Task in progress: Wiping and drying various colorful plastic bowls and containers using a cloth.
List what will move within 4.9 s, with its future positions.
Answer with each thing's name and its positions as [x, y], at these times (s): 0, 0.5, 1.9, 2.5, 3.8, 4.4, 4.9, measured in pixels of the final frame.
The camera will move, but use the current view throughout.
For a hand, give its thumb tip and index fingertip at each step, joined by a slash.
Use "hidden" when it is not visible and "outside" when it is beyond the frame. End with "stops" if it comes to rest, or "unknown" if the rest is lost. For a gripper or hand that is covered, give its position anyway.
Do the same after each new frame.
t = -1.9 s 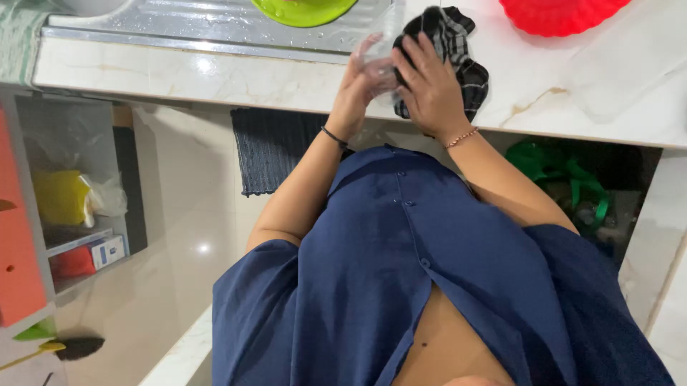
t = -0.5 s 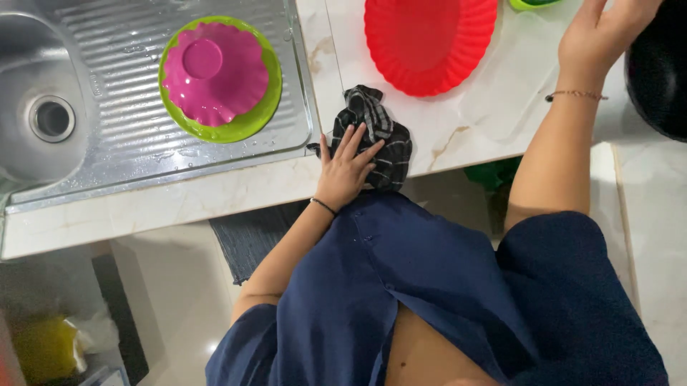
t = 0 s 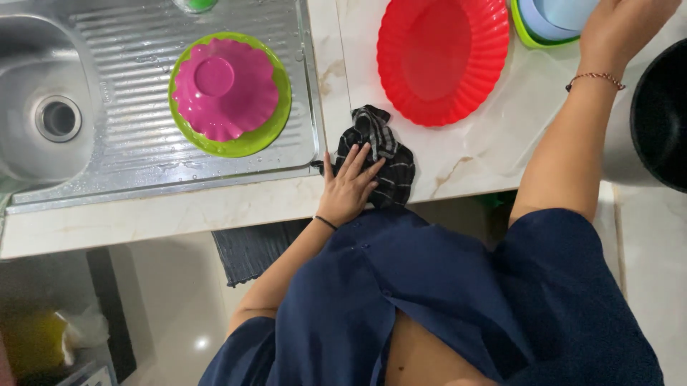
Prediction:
black checked cloth: [376, 155] [380, 149] [413, 202] [413, 202] [407, 186] [431, 183] [439, 188]
pink scalloped plastic bowl: [224, 88] [224, 88] [262, 133] [265, 138] [251, 138] [293, 145] [347, 158]
left hand: [375, 183]/[383, 159] [380, 181]/[396, 162] [212, 180]/[203, 154] [214, 181]/[209, 155] [209, 166]/[218, 141] [255, 173]/[255, 147] [305, 166]/[313, 145]

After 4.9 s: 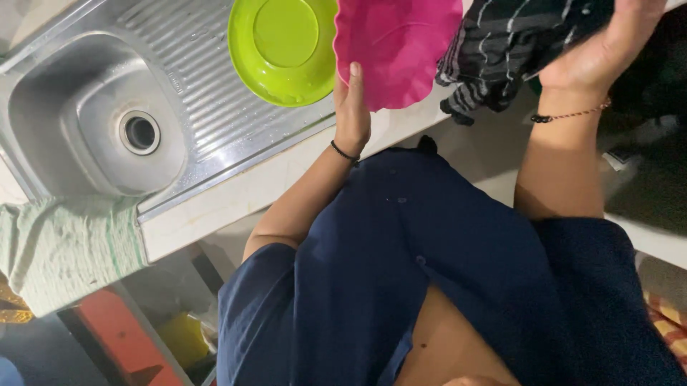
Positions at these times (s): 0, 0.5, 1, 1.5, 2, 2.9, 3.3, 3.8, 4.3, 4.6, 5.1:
black checked cloth: [513, 45] [496, 56] [483, 64] [473, 57] [460, 57] [471, 56] [438, 80] [441, 77] [452, 73] [472, 57] [462, 39]
pink scalloped plastic bowl: [395, 43] [343, 47] [375, 50] [414, 58] [401, 54] [407, 61] [426, 53] [424, 46] [418, 48] [419, 39] [407, 29]
left hand: [353, 65]/[356, 44] [308, 83]/[310, 60] [340, 79]/[340, 57] [391, 76]/[394, 57] [381, 74]/[387, 59] [387, 80]/[388, 60] [387, 83]/[387, 61] [387, 79]/[388, 58] [386, 71]/[386, 49] [417, 88]/[391, 49] [390, 58]/[391, 46]

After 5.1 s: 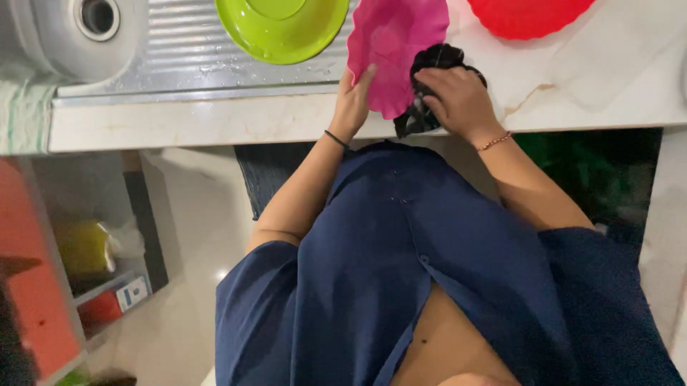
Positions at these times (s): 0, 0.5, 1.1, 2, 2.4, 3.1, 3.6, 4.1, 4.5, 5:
black checked cloth: [438, 81] [418, 50] [451, 32] [459, 34] [442, 46] [462, 45] [445, 43] [450, 73] [458, 98] [473, 37]
pink scalloped plastic bowl: [395, 48] [406, 59] [401, 71] [407, 73] [406, 71] [405, 68] [405, 70] [403, 53] [425, 46] [379, 68]
left hand: [370, 69]/[376, 58] [383, 91]/[385, 62] [388, 101]/[388, 69] [393, 104]/[396, 76] [391, 76]/[392, 59] [372, 78]/[379, 67] [380, 83]/[373, 73] [371, 61]/[356, 35] [351, 57]/[349, 23] [317, 83]/[327, 76]
right hand: [426, 100]/[420, 75] [403, 105]/[387, 66] [389, 99]/[403, 24] [394, 77]/outside [407, 108]/[395, 38] [484, 10]/outside [388, 90]/[394, 21] [422, 132]/[402, 95] [470, 82]/[470, 49] outside

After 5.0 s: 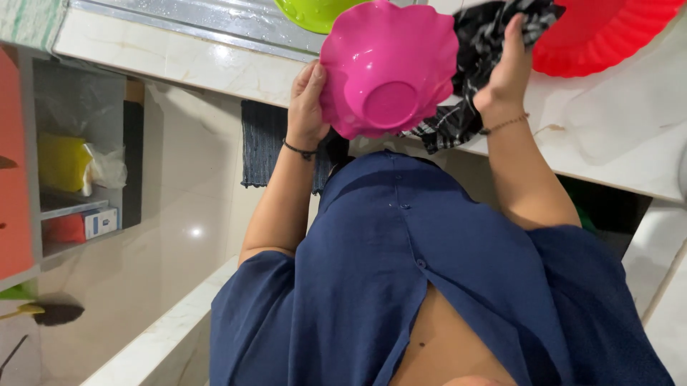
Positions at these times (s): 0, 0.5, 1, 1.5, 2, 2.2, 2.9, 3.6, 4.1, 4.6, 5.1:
black checked cloth: [481, 64] [478, 67] [474, 69] [448, 47] [467, 50] [468, 42] [433, 61] [464, 52] [438, 63] [459, 56] [373, 80]
pink scalloped plastic bowl: [386, 71] [353, 67] [411, 49] [404, 58] [404, 52] [400, 54] [380, 45] [382, 56] [385, 53] [379, 63] [471, 70]
left hand: [319, 68]/[331, 64] [282, 78]/[292, 72] [371, 55]/[381, 67] [383, 63]/[385, 70] [366, 63]/[373, 78] [367, 60]/[373, 78] [335, 62]/[354, 51] [320, 61]/[340, 51] [342, 70]/[359, 74] [326, 79]/[344, 76] [418, 128]/[423, 123]

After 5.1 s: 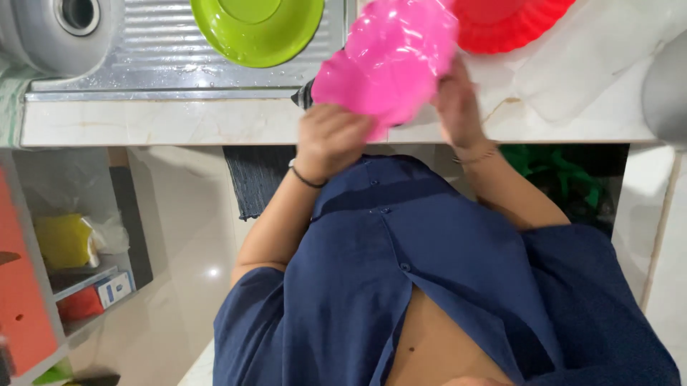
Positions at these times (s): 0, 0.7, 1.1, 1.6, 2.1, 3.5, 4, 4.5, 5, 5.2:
black checked cloth: [308, 94] [308, 94] [363, 66] [347, 79] [361, 89] [361, 89] [375, 93] [385, 88] [370, 61] [341, 49]
pink scalloped plastic bowl: [389, 62] [559, 70] [602, 66] [602, 57] [486, 92] stops
lime green plastic bowl: [258, 15] [258, 15] [258, 15] [258, 15] [258, 15] [210, 4] outside outside [253, 4] [258, 5]
left hand: [365, 127]/[365, 121] [436, 132]/[456, 96] [377, 120]/[388, 93] [343, 123]/[355, 112] [263, 76]/[250, 55] [120, 3]/outside outside outside [170, 10]/[197, 2] [191, 16]/[213, 6]
right hand: [448, 86]/[431, 48] [572, 119]/[597, 82] [600, 114]/[631, 87] [606, 105]/[621, 84] [452, 115]/[454, 95] [281, 72]/[289, 18] [343, 112]/[345, 107] [423, 75]/[426, 59] [405, 20]/outside [348, 3]/outside

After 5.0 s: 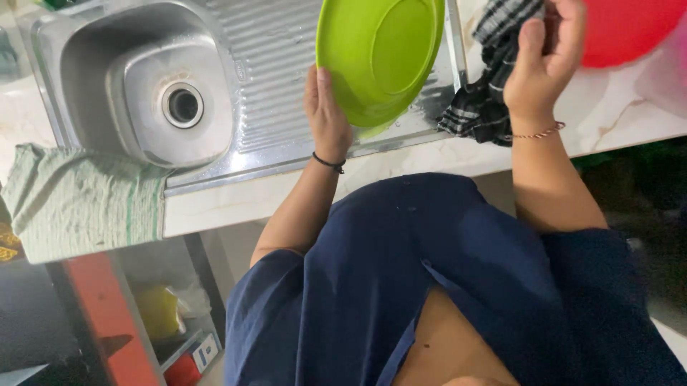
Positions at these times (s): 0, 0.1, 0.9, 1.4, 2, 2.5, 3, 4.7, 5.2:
black checked cloth: [488, 75] [462, 70] [477, 83] [484, 90] [475, 47] [476, 101] [492, 82] [476, 95] [486, 78]
lime green plastic bowl: [380, 51] [383, 52] [418, 67] [432, 54] [451, 68] [442, 48] [422, 55] [455, 48] [450, 82]
left hand: [319, 72]/[336, 62] [333, 73]/[347, 61] [371, 87]/[385, 77] [352, 73]/[372, 65] [378, 74]/[395, 72] [349, 69]/[371, 54] [335, 69]/[357, 51] [368, 70]/[391, 57] [393, 83]/[411, 84]
right hand: [533, 26]/outside [476, 26]/[483, 5] unknown

